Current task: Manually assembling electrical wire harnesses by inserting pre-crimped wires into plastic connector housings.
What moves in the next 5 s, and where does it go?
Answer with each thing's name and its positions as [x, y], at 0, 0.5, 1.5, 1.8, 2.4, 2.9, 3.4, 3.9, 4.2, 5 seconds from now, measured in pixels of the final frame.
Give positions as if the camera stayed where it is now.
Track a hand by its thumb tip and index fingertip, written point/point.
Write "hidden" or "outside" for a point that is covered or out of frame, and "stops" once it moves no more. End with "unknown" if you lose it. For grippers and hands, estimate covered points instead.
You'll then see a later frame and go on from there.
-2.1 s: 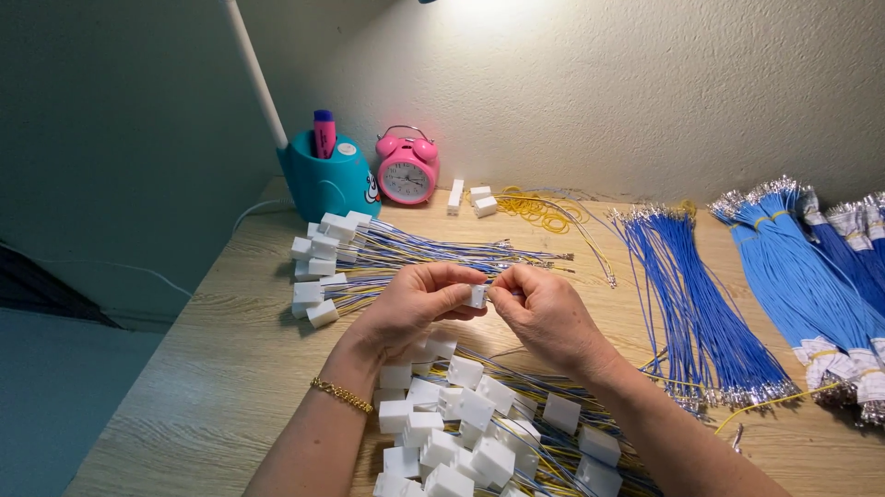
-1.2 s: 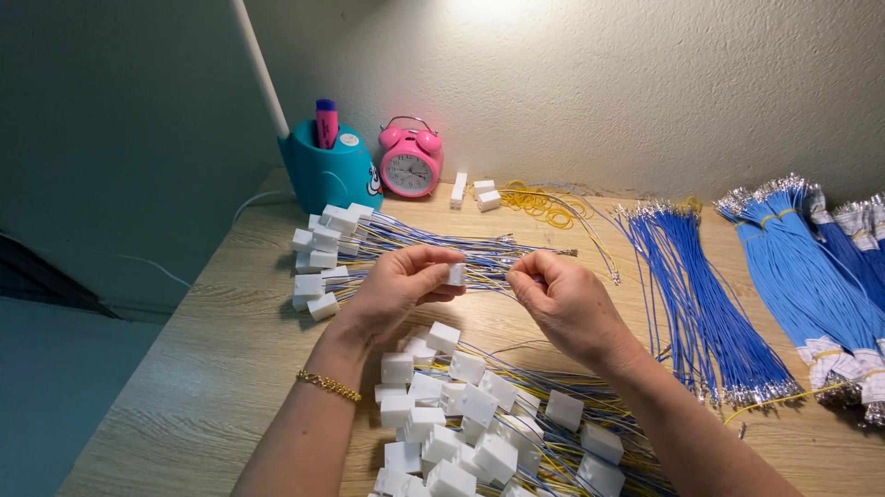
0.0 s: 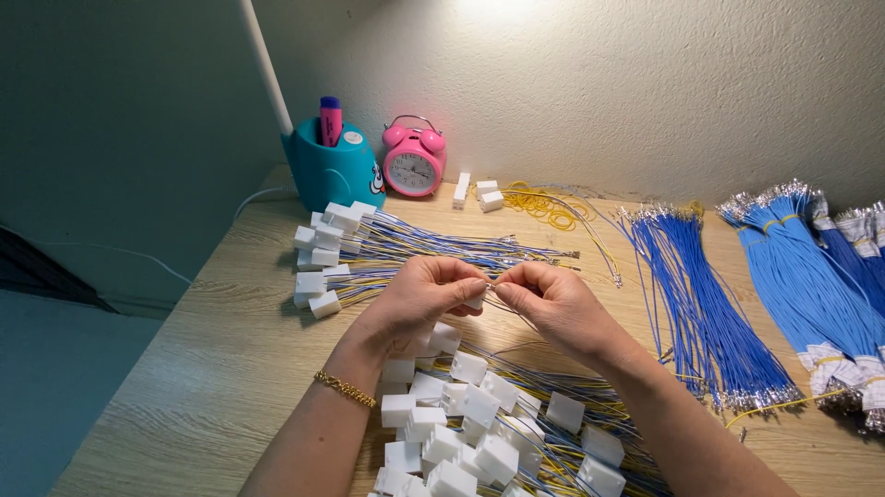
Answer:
left hand: [487, 285]/[491, 283] [491, 291]/[493, 285] [490, 287]/[488, 289] [493, 289]/[490, 289] [495, 285]/[488, 287] [474, 262]/[476, 266] [468, 271]/[483, 268] [480, 274]/[490, 270] [480, 276]/[487, 272] [488, 276]/[490, 273]
right hand: [498, 291]/[493, 291] [497, 294]/[495, 297] [498, 289]/[499, 295] [501, 291]/[502, 299] [504, 288]/[505, 297] [505, 278]/[500, 279] [509, 287]/[514, 293] stops

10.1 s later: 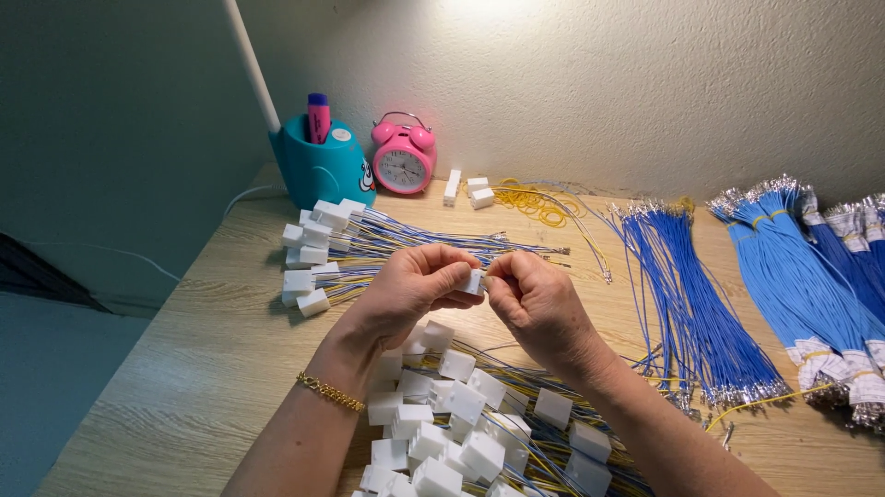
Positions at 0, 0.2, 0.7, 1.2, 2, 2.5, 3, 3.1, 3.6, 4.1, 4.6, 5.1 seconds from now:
white connector housing with wires: [473, 282] [474, 278] [471, 282] [460, 282] [469, 296] [470, 299] [471, 302] [471, 302] [459, 281] [465, 277] [473, 282] [475, 283]
left hand: [471, 268]/[479, 264] [470, 264]/[478, 261] [470, 268]/[476, 262] [468, 265]/[474, 262] [482, 277]/[482, 282] [482, 277]/[483, 281] [481, 281]/[483, 284] [481, 281]/[481, 286] [464, 256]/[469, 263] [453, 268]/[474, 252] [464, 273]/[477, 259] [471, 277]/[481, 262]

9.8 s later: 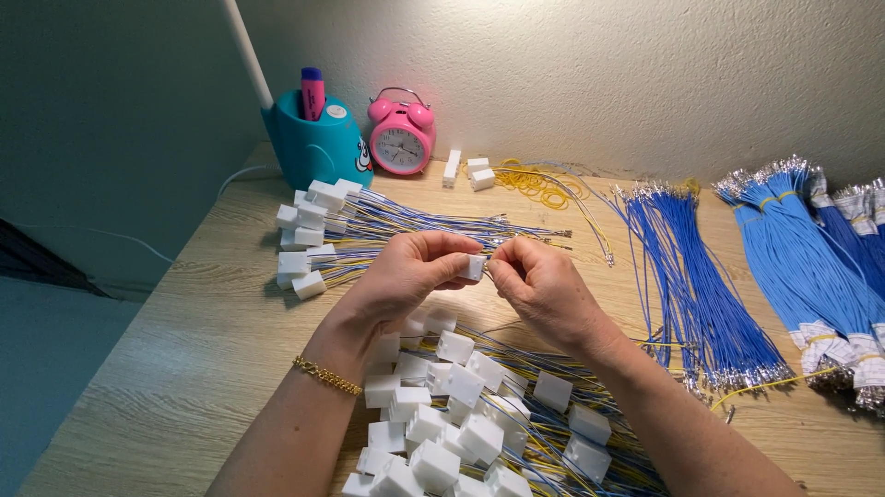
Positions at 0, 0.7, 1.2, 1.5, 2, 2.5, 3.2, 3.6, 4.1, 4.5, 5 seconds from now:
white connector housing with wires: [473, 268] [474, 268] [477, 270] [474, 265] [477, 268] [470, 262] [335, 223] [309, 234] [302, 239] [309, 242] [309, 241]
blue crimped wire: [487, 265] [488, 265] [489, 266] [488, 260] [491, 263] [486, 259] [435, 250] [423, 255] [424, 246] hidden hidden
left hand: [470, 260]/[481, 245] [470, 260]/[480, 246] [476, 262]/[486, 248] [470, 257]/[480, 242] [475, 261]/[485, 247] [465, 256]/[477, 241] [326, 211]/[341, 213] [311, 229]/[315, 222] [302, 232]/[302, 224] [311, 242]/[306, 231] [418, 307]/[439, 297]
right hand: [488, 264]/[492, 271] [490, 264]/[492, 272] [490, 264]/[491, 273] [491, 259]/[488, 264] [489, 262]/[490, 268] [492, 263]/[493, 268] [528, 264]/[521, 280] [519, 269]/[516, 285] [540, 242]/[536, 266] [563, 324]/[575, 331] [536, 331]/[547, 335]

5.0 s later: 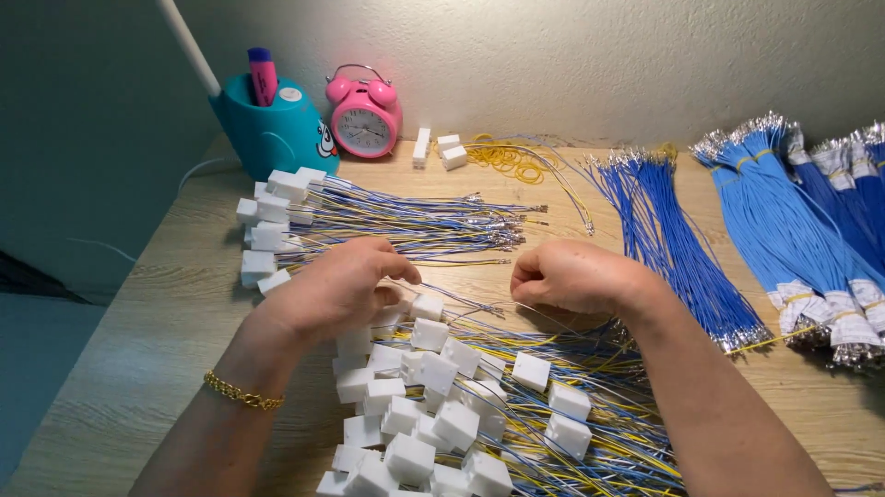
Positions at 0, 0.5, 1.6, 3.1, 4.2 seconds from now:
blue crimped wire: hidden hidden hidden [651, 279] [488, 273]
white connector housing with wires: hidden hidden hidden [456, 394] [436, 358]
left hand: [394, 298]/[415, 287] [397, 275]/[406, 272] [441, 302]/[463, 298] [447, 413]/[465, 375] [431, 267]/[440, 253]
right hand: [515, 315]/[527, 318] [512, 325]/[531, 328] [496, 337]/[502, 334] [639, 222]/[651, 236] [547, 284]/[547, 285]

